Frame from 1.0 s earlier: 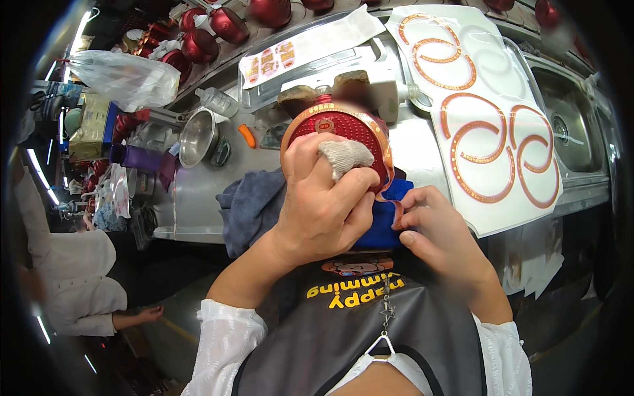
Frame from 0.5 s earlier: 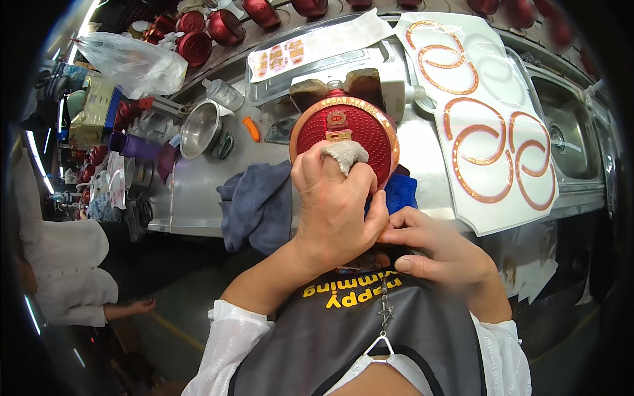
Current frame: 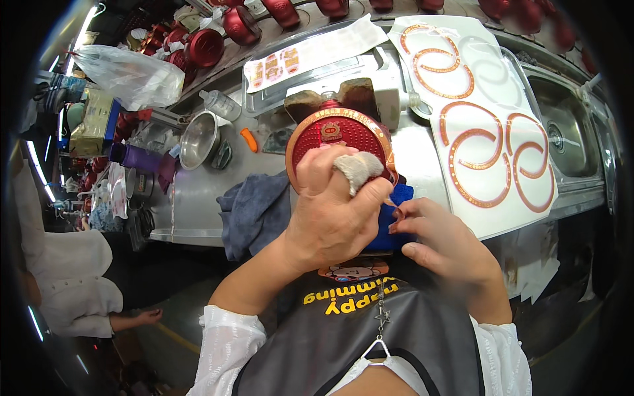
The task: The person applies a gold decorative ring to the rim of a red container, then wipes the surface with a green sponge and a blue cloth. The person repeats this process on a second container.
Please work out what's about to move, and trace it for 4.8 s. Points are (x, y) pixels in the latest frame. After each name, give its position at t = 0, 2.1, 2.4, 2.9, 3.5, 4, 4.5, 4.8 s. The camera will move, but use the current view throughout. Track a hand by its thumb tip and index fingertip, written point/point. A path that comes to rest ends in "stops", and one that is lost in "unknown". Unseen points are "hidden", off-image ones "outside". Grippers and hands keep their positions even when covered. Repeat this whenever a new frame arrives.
left hand: (370, 211)/(379, 192) (384, 243)/(409, 226) (316, 214)/(354, 194) (374, 178)/(385, 137) (374, 180)/(390, 146) (373, 213)/(395, 183) (376, 218)/(365, 200) (351, 219)/(358, 217)
right hand: (408, 250)/(398, 229) (411, 181)/(388, 157) (410, 189)/(387, 164) (392, 188)/(396, 180) (386, 194)/(392, 190) (388, 200)/(392, 193) (406, 204)/(394, 176) (403, 206)/(386, 179)

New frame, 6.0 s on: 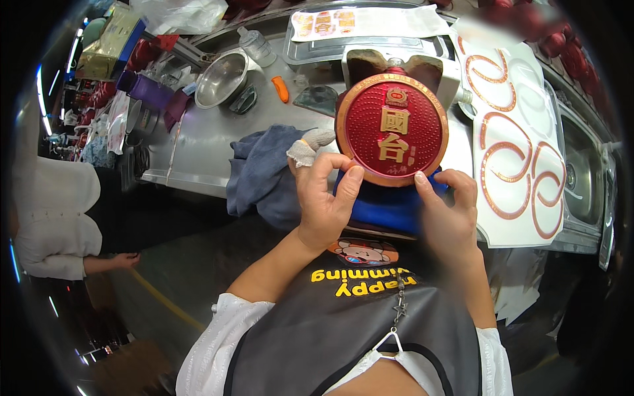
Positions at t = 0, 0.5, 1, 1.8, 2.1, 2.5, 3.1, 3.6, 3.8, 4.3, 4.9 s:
gold decorative ring decal: (392, 130) (399, 130) (401, 129) (398, 130) (394, 131) (390, 131) (391, 130) (395, 130) (398, 131) (401, 130) (406, 130)
left hand: (360, 171)/(352, 173) (367, 170)/(351, 168) (367, 167)/(339, 147) (372, 170)/(335, 137) (385, 180)/(332, 124) (379, 182)/(329, 124) (384, 185)/(329, 120) (364, 169)/(334, 117) (365, 169)/(338, 118) (368, 166)/(340, 116) unknown
right hand: (430, 200)/(414, 176) (436, 203)/(416, 176) (439, 206)/(420, 178) (436, 205)/(419, 179) (431, 205)/(412, 181) (439, 203)/(425, 167) (441, 196)/(429, 159) (433, 206)/(413, 179) (436, 207)/(416, 178) (440, 209)/(419, 178) (441, 210)/(420, 177)

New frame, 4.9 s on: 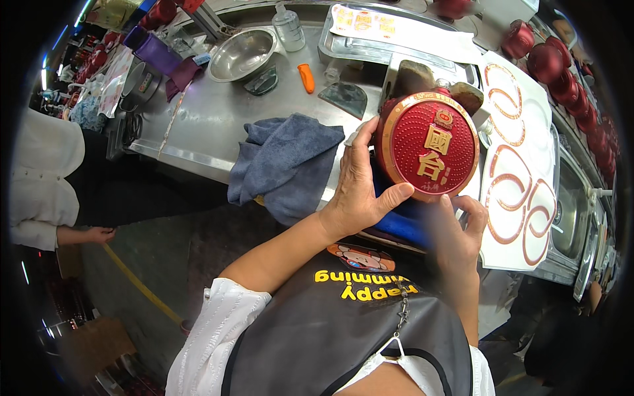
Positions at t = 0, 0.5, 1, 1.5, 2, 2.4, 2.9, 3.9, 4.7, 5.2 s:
green scraper pad: hidden hidden hidden hidden hidden hidden hidden (496, 157) (492, 177) (484, 149)
right hand: (447, 227)/(439, 194) (447, 227)/(439, 194) (443, 224)/(436, 196) (448, 219)/(455, 182) (460, 195)/(467, 157) (465, 197)/(472, 157) (467, 199)/(474, 158) (503, 148)/(503, 113) (502, 158)/(498, 149) (484, 127)/(481, 127)

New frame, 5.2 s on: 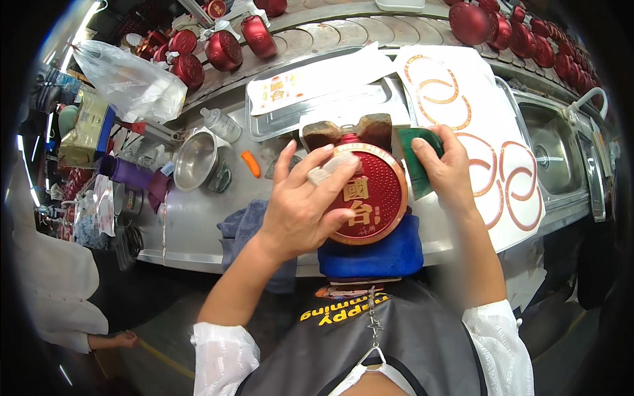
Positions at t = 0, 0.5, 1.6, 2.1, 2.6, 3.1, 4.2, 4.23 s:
green scraper pad: (418, 160) (430, 179) (398, 139) (388, 140) (359, 120) (313, 210) (423, 210) (431, 206)
left hand: (363, 215)/(359, 161) (353, 218)/(337, 160) (343, 242)/(301, 166) (358, 209)/(350, 146) (361, 251)/(302, 191) (367, 243)/(310, 186) (349, 234)/(307, 181) (349, 234)/(307, 181)
right hand: (408, 140)/(409, 139) (424, 173)/(431, 167) (387, 126)/(390, 121) (382, 123)/(387, 120) (355, 121)/(363, 114) (330, 229)/(322, 223) (408, 218)/(416, 211) (415, 211)/(423, 203)

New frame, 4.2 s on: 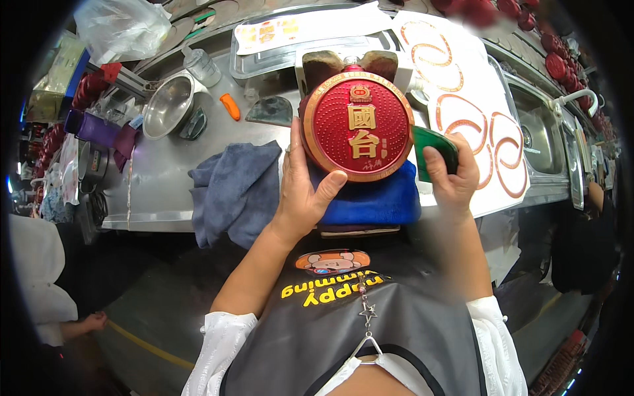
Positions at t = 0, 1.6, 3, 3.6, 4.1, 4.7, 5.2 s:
green scraper pad: (433, 152) (422, 153) (318, 102) (365, 194) (419, 147) (419, 146) (415, 154)
left hand: (345, 176)/(296, 121) (393, 152)/(391, 91) (367, 197)/(306, 119) (358, 193)/(301, 118) (365, 191)/(366, 114) (347, 208)/(337, 151) (354, 208)/(377, 187)
right hand: (416, 157)/(424, 149) (424, 143)/(422, 136) (342, 124)/(315, 110) (376, 207)/(358, 200) (419, 139)/(415, 133) (417, 135)/(413, 129) (414, 147)/(410, 139)

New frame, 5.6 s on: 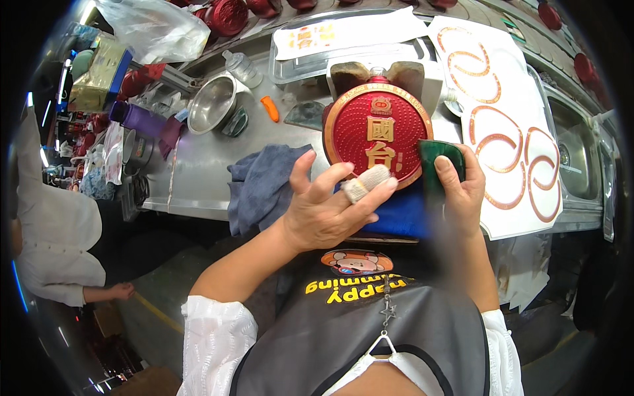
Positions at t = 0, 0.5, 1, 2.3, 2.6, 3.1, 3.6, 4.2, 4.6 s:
green scraper pad: (439, 167) (439, 168) (476, 178) (434, 124) (417, 76) (386, 84) (338, 121) (413, 186) (479, 157)
grey-blue cloth: (263, 185) (276, 191) (380, 155) (278, 176) stops
left hand: (371, 210)/(387, 185) (282, 181)/(273, 161) (393, 172)/(412, 157) (369, 197)/(312, 121) (370, 204)/(318, 127) (380, 208)/(326, 125) (385, 202)/(326, 120) (382, 200)/(324, 117) (317, 81)/(339, 89)
right hand: (439, 157)/(436, 149) (438, 158)/(436, 149) (482, 166)/(479, 156) (432, 107)/(433, 100) (410, 63)/(410, 55) (377, 74)/(381, 67) (361, 123)/(344, 114) (410, 193)/(413, 181) (484, 153)/(485, 137)

